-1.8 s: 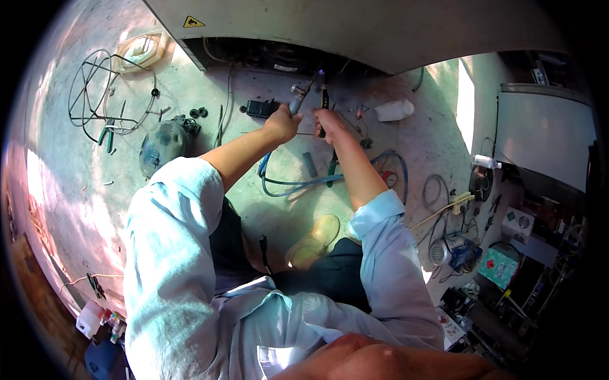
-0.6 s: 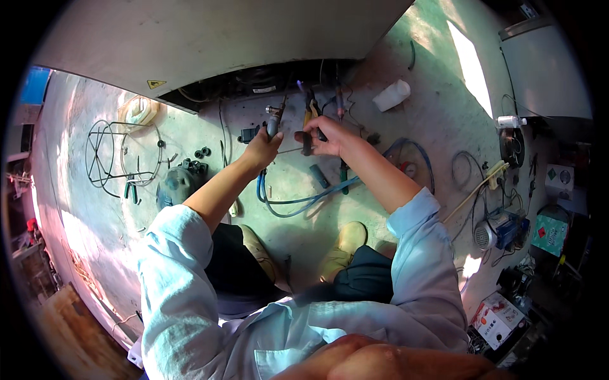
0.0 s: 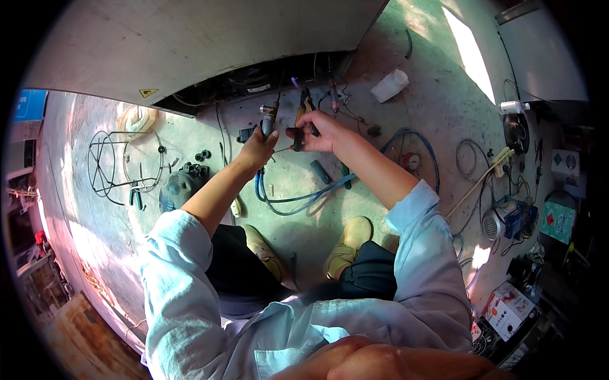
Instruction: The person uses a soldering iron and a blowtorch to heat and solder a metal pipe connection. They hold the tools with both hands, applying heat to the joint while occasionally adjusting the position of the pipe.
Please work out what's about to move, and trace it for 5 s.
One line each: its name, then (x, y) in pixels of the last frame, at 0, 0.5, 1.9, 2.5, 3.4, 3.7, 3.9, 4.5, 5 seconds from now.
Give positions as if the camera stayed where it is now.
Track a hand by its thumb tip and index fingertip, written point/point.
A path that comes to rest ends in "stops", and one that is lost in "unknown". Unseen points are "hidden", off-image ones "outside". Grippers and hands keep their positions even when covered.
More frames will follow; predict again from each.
gas brazing torch with blue-grey handle: (269, 119) (269, 118) (272, 117) (271, 118) (265, 123) (261, 127) (260, 129) (257, 127) (267, 126)
yellow and black pliers: (304, 111) (302, 116) (302, 123) (300, 123) (305, 142) (298, 145) (299, 147) (316, 145) (315, 137)
left hand: (279, 132)/(272, 135) (280, 132)/(273, 134) (280, 132)/(274, 134) (280, 133)/(273, 134) (275, 136)/(264, 138) (270, 140)/(260, 143) (268, 142)/(257, 145) (262, 140)/(251, 143) (271, 140)/(262, 142)
right hand: (299, 124)/(298, 123) (296, 130)/(295, 127) (295, 137)/(295, 133) (293, 138)/(292, 135) (300, 163)/(297, 160) (290, 157)/(295, 162) (292, 154)/(296, 162) (311, 164)/(314, 165) (309, 152)/(311, 157)

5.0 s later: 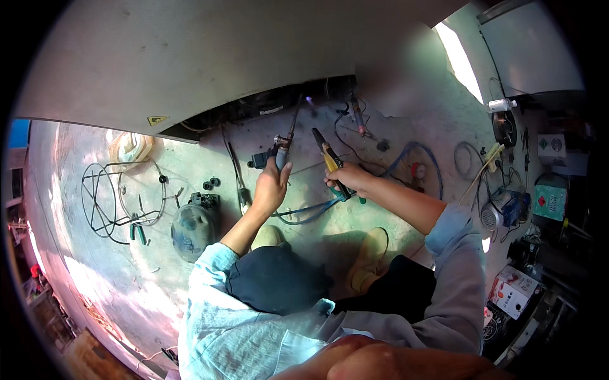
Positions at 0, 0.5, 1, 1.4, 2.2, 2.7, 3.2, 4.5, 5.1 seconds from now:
yellow and black pliers: (330, 158) (322, 151) (321, 146) (321, 144) (327, 139) (327, 138) (327, 139) (325, 137) (326, 133)
right hand: (326, 173)/(328, 178) (317, 167)/(314, 168) (314, 166)/(309, 168) (312, 161)/(310, 161) (324, 161)/(321, 159) (323, 160)/(321, 161) (324, 160)/(321, 161) (323, 158)/(323, 160) (323, 154)/(323, 156)

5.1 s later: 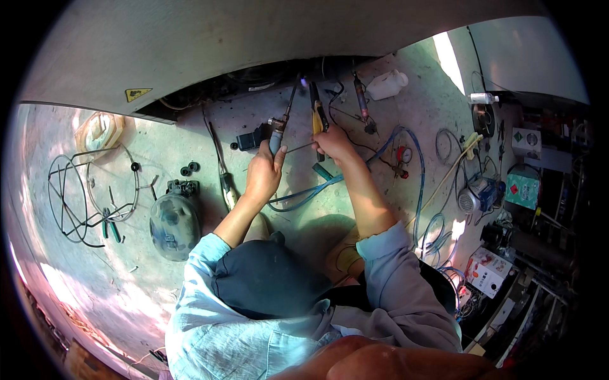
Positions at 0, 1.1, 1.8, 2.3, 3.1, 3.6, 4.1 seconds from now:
right hand: (314, 136)/(312, 138) (316, 132)/(314, 135) (314, 129)/(318, 129) (317, 125)/(326, 123) (311, 126)/(320, 124) (313, 125)/(324, 121) (310, 122)/(316, 126)

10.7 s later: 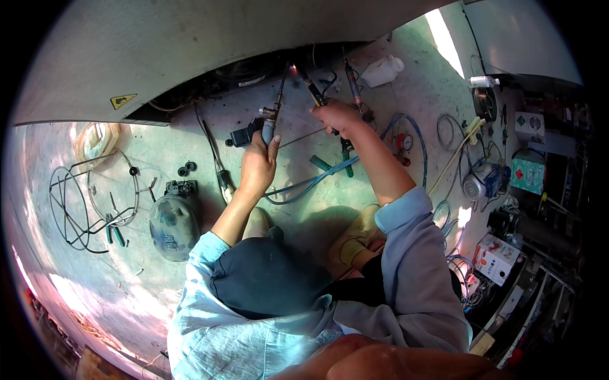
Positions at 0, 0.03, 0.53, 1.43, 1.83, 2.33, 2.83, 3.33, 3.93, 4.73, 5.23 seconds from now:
gas brazing torch with blue-grey handle: (269, 122) (269, 121) (271, 122) (270, 121) (271, 122) (272, 123) (275, 125) (283, 131) (302, 132) (308, 133) (307, 132)
yellow and black pliers: (316, 96) (315, 95) (318, 95) (315, 114) (316, 115) (311, 102) (312, 108) (296, 131) (291, 124) stops
left hand: (278, 137)/(266, 141) (278, 137)/(266, 141) (279, 137)/(267, 140) (279, 138)/(266, 141) (278, 138)/(265, 141) (279, 139)/(267, 142) (282, 141)/(269, 143) (283, 148)/(272, 144) (295, 163)/(274, 127) (292, 187)/(292, 182) (294, 185)/(292, 181)
right hand: (310, 111)/(320, 118) (309, 112)/(320, 119) (310, 110)/(319, 118) (308, 115)/(307, 116) (309, 118)/(307, 121) (305, 116)/(305, 118) (305, 122)/(305, 124) (298, 146)/(310, 124) (298, 133)/(290, 136) (309, 136)/(298, 144) (304, 133)/(299, 142)

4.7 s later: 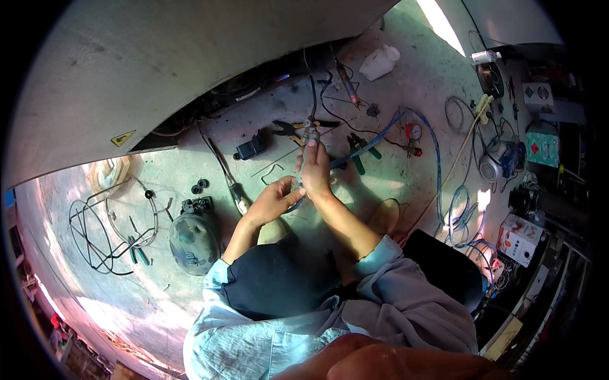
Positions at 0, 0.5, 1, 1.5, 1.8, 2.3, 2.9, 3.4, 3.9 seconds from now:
gas brazing torch with blue-grey handle: (311, 138) (310, 136) (308, 136) (303, 133) (302, 133) (298, 130) (286, 125) (284, 128) (281, 129)
left hand: (303, 193)/(302, 188) (304, 191)/(301, 187) (302, 196)/(303, 182) (302, 194)/(303, 173) (303, 195)/(304, 174) (303, 195)/(306, 173) (296, 189)/(298, 174) stops
right hand: (311, 141)/(303, 149) (306, 139)/(303, 148) (301, 145)/(299, 148) (298, 145)/(303, 134) (293, 146)/(306, 129) (291, 149)/(307, 125) (283, 145)/(299, 119) (280, 150)/(300, 121) unknown

